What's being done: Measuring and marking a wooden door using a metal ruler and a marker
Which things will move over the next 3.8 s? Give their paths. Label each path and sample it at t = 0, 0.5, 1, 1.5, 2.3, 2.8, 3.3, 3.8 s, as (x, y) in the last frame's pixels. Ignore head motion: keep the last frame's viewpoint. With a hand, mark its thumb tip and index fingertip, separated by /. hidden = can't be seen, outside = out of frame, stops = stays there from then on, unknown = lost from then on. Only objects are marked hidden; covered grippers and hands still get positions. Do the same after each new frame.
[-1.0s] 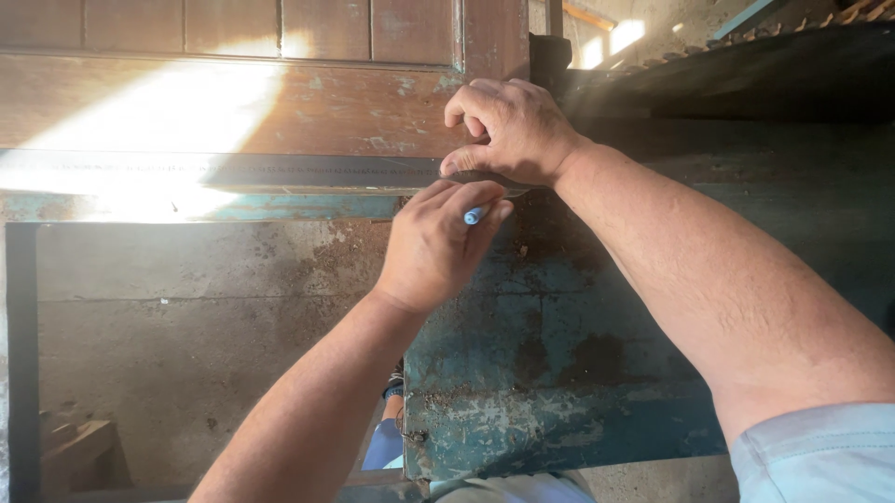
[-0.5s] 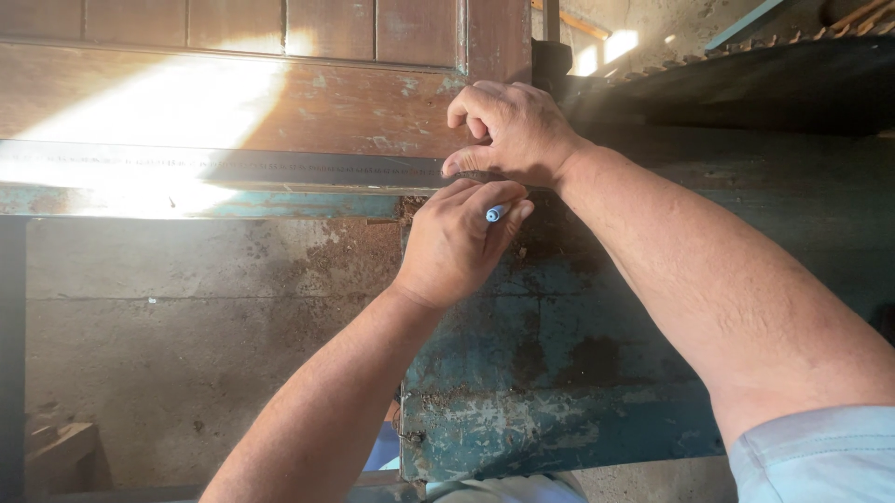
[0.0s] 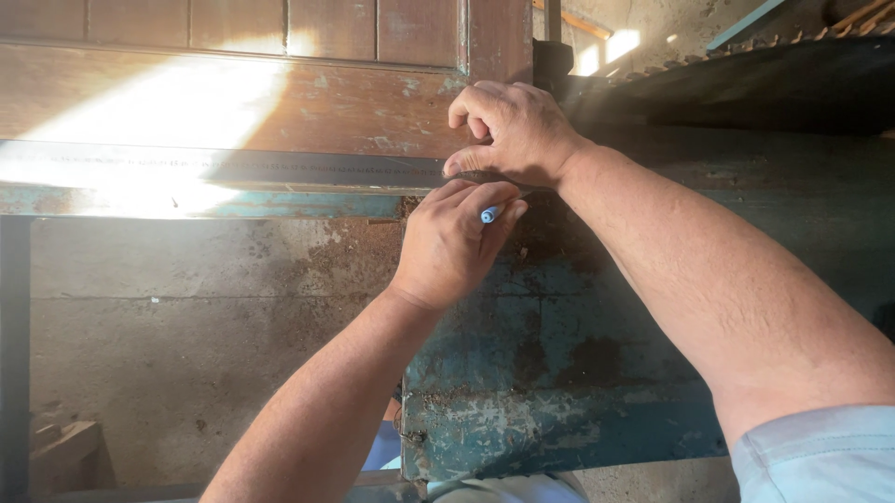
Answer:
long metal ruler: (255, 168) (254, 167) (252, 167) (259, 167) (282, 346) (445, 502) (476, 412) outside
blue-capped marker: (492, 212) (441, 210) (372, 319) outside outside outside outside outside
left hand: (519, 205)/(511, 195) (464, 203)/(457, 197) (399, 307)/(401, 298) outside outside (239, 235)/(276, 239) unknown
right hand: (444, 173)/(461, 129) (450, 174)/(462, 127) (450, 174)/(465, 127) (540, 213)/(560, 154) (647, 464)/(650, 448) outside outside outside

